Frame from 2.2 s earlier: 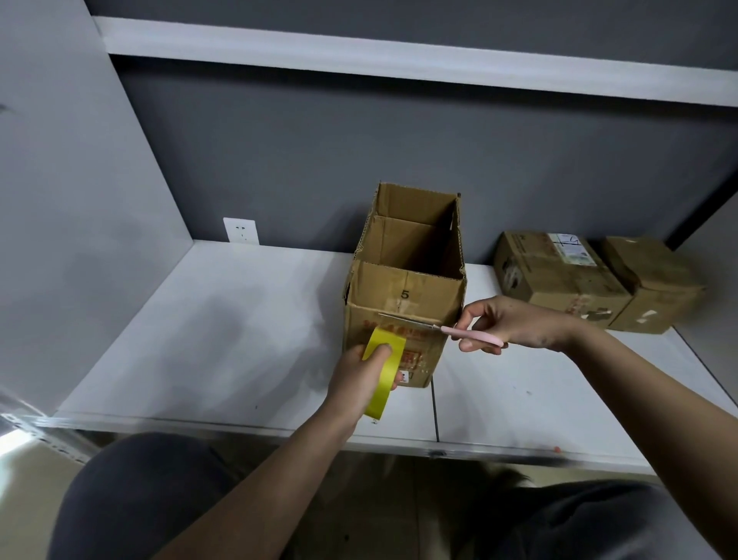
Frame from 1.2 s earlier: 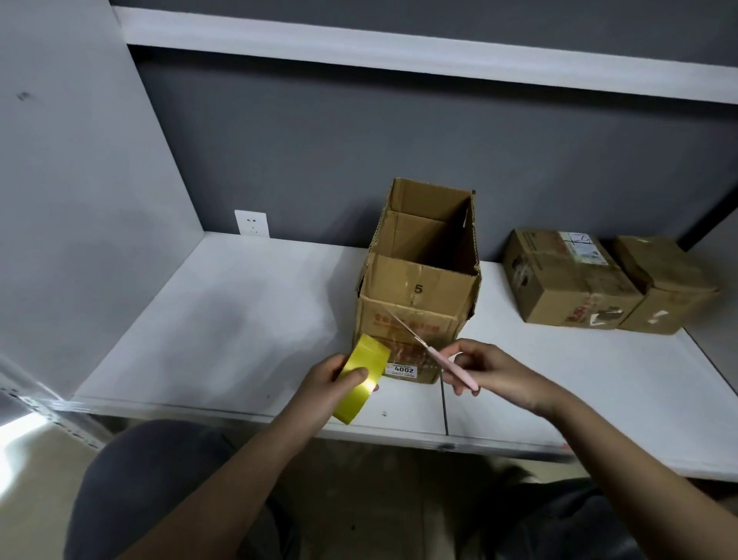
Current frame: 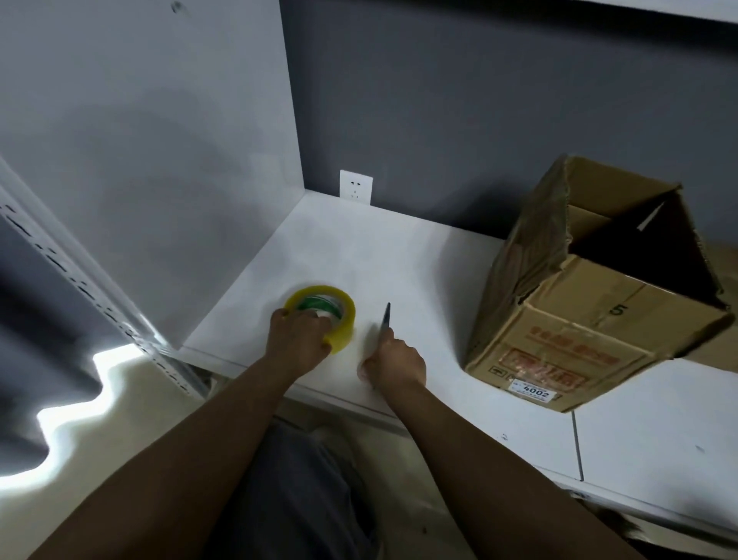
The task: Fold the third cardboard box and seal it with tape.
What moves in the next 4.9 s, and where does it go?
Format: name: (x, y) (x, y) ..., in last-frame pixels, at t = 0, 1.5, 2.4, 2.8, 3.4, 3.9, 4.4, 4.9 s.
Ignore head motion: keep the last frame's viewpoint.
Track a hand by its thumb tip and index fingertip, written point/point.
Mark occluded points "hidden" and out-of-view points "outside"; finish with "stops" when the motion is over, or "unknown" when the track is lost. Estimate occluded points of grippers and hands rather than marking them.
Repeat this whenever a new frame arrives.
brown cardboard box with red print: (594, 294) (592, 300) (589, 301) (586, 301) (591, 306) (583, 308) (574, 307) (562, 297)
pink-handled scissors: (383, 335) hidden (457, 327) stops
left hand: (328, 335)/(326, 321) (611, 308)/(614, 260) (608, 288)/(601, 262) (602, 266)/(575, 263) (615, 279)/(596, 274) (562, 298)/(606, 250) (575, 292)/(556, 261) (550, 270)/(538, 206)
right hand: (374, 357)/(387, 327) (597, 318)/(638, 276) (608, 285)/(613, 291) (598, 297)/(607, 284) (622, 291)/(613, 300) (641, 317)/(643, 260) (621, 308)/(615, 273) (589, 216)/(627, 156)

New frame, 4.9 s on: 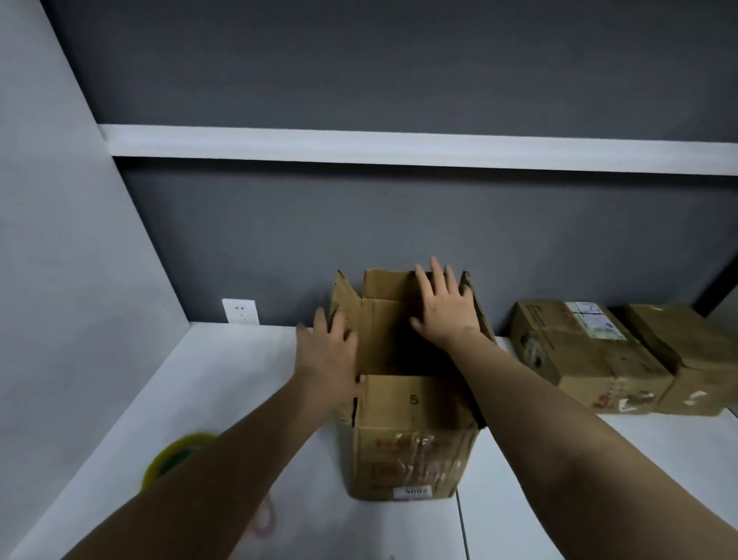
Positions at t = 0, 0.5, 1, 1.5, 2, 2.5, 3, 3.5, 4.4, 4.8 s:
brown cardboard box with red print: (409, 390) (407, 395) (415, 401) (408, 411) (404, 417) (406, 414) (401, 416) (399, 425) (397, 443) (397, 443)
left hand: (374, 376)/(357, 320) (373, 367)/(354, 317) (421, 374)/(406, 334) (403, 408)/(395, 368) (401, 416)/(400, 375) (411, 406)/(411, 367) (404, 412)/(409, 376) (383, 387)/(392, 376) (195, 512)/(192, 479) (207, 477)/(206, 461)
right hand: (408, 316)/(421, 265) (383, 363)/(396, 336) (452, 338)/(453, 297) (409, 404)/(420, 361) (417, 405)/(413, 369) (419, 396)/(430, 360) (412, 403)/(422, 367) (422, 391)/(416, 375) (230, 460)/(232, 439) (229, 454)/(246, 414)

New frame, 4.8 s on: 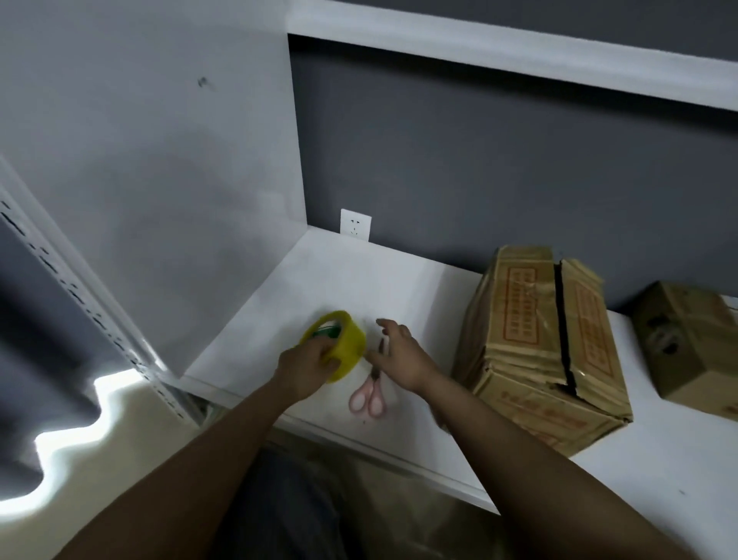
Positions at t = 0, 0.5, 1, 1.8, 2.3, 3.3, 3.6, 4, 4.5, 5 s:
yellow roll of packing tape: (336, 343) (457, 304) (616, 304) (677, 343) (682, 345) (654, 369) (667, 373) (621, 339) (640, 339) (634, 338)
left hand: (348, 360)/(342, 347) (445, 328)/(444, 306) (586, 336)/(583, 310) (667, 372)/(640, 344) (671, 374)/(647, 346) (676, 362)/(656, 353) (688, 367)/(666, 340) (664, 318)/(623, 308) (686, 317)/(646, 305) (675, 318)/(644, 307)
right hand: (364, 347)/(377, 318) (473, 297)/(477, 264) (649, 318)/(643, 293) (680, 332)/(682, 309) (680, 337)/(693, 299) (690, 338)/(700, 334) (722, 314)/outside (735, 295)/outside (686, 300)/outside (677, 290)/(682, 281)

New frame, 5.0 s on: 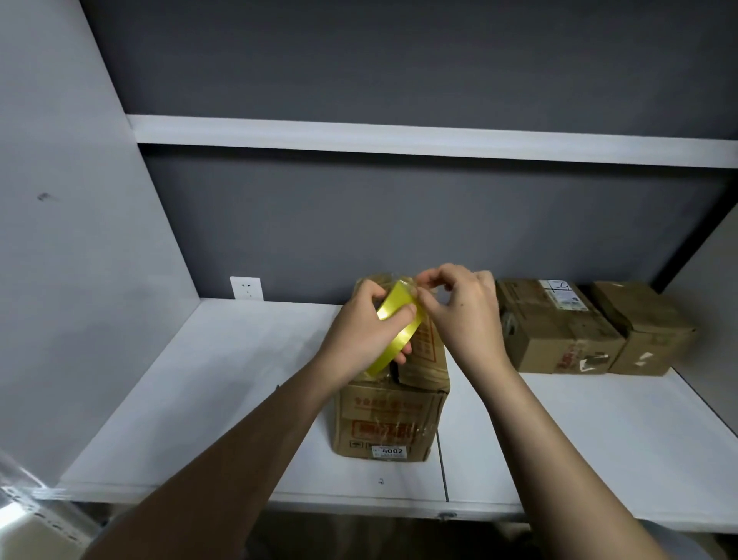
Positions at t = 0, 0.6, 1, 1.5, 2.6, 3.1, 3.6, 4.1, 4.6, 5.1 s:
yellow roll of packing tape: (394, 326) (397, 328) (403, 330) (393, 302) (393, 339) (397, 326) (391, 338) (392, 332) stops
left hand: (412, 305)/(393, 302) (412, 304)/(397, 304) (418, 309)/(402, 306) (409, 290)/(399, 298) (399, 297)/(408, 318) (402, 308)/(412, 317) (401, 300)/(412, 319) (404, 303)/(417, 331) (406, 297)/(419, 313) (402, 299)/(414, 313)
right hand: (414, 286)/(414, 280) (418, 293)/(416, 272) (423, 291)/(422, 293) (421, 236)/(428, 245) (410, 236)/(415, 241) (406, 249)/(410, 253) (402, 211)/(412, 217) (402, 234)/(405, 235) (395, 278)/(398, 280) (398, 287)/(392, 287)

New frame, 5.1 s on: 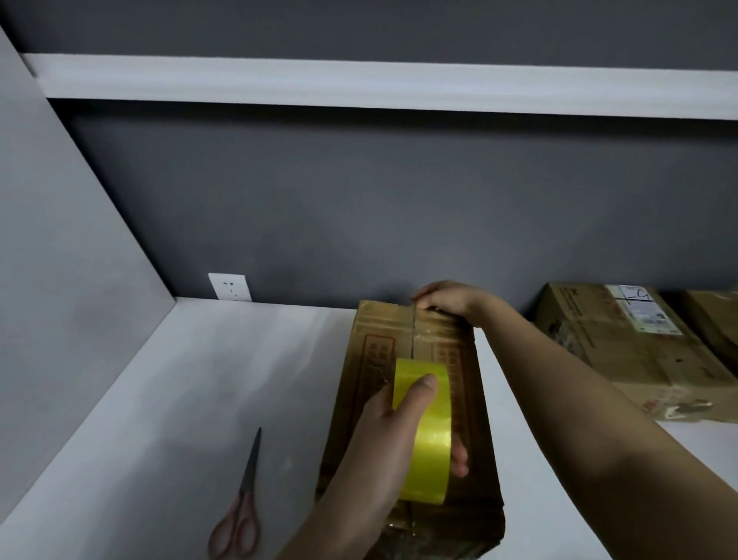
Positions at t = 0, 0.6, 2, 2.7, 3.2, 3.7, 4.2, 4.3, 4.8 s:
brown cardboard box with red print: (413, 439) (413, 439) (373, 434) (371, 428) (370, 426) (370, 425) (367, 418) stops
yellow roll of packing tape: (422, 430) (414, 436) (324, 383) (295, 393) (272, 374) (272, 389) (267, 389) (267, 388) (275, 390)
left hand: (431, 371)/(449, 388) (428, 377)/(445, 397) (363, 347)/(334, 338) (370, 387)/(338, 353) (364, 383)/(331, 351) (353, 376)/(332, 335) (340, 374)/(325, 341) (340, 374)/(327, 340) (350, 375)/(335, 342)
right hand: (419, 305)/(410, 303) (410, 305)/(419, 329) (431, 468)/(425, 340) (428, 464)/(425, 343) (416, 461)/(422, 354) (384, 479)/(406, 359) (345, 472)/(353, 344) (343, 472)/(355, 342) (340, 469)/(355, 358)

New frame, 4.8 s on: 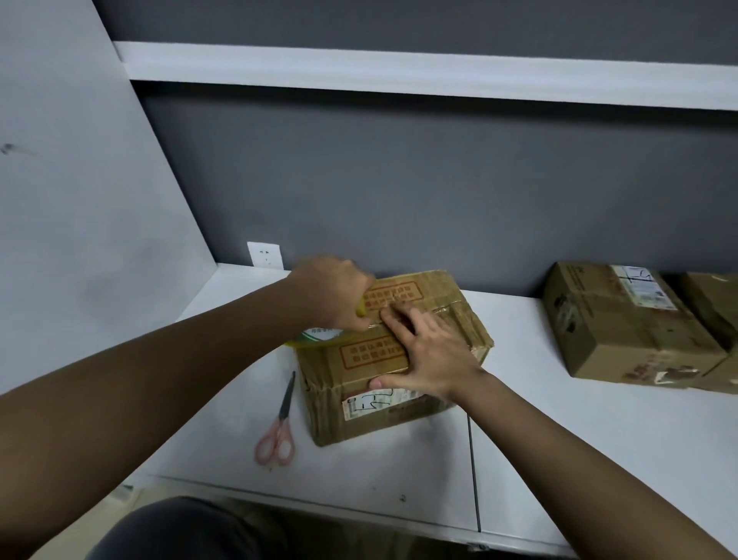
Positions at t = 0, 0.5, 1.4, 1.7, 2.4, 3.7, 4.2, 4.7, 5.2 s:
brown cardboard box with red print: (389, 356) (389, 357) (385, 355) (383, 355) (386, 356) (390, 338) (392, 332) (382, 330) (377, 335)
yellow roll of packing tape: (321, 320) (329, 317) (246, 331) (243, 357) (261, 371) (329, 426) (328, 440) (364, 446) (359, 440)
left hand: (381, 310)/(368, 287) (388, 312)/(370, 292) (313, 318)/(318, 294) (295, 341)/(304, 311) (284, 337)/(284, 323) (340, 382)/(340, 399) (341, 386)/(340, 410) (368, 414)/(379, 426) (346, 402)/(348, 411)
right hand: (371, 381)/(383, 305) (360, 385)/(371, 308) (338, 397)/(353, 308) (339, 392)/(351, 313) (307, 348)/(309, 317) (342, 344)/(346, 312) (349, 343)/(350, 310) (361, 358)/(354, 318) (356, 339)/(354, 313)

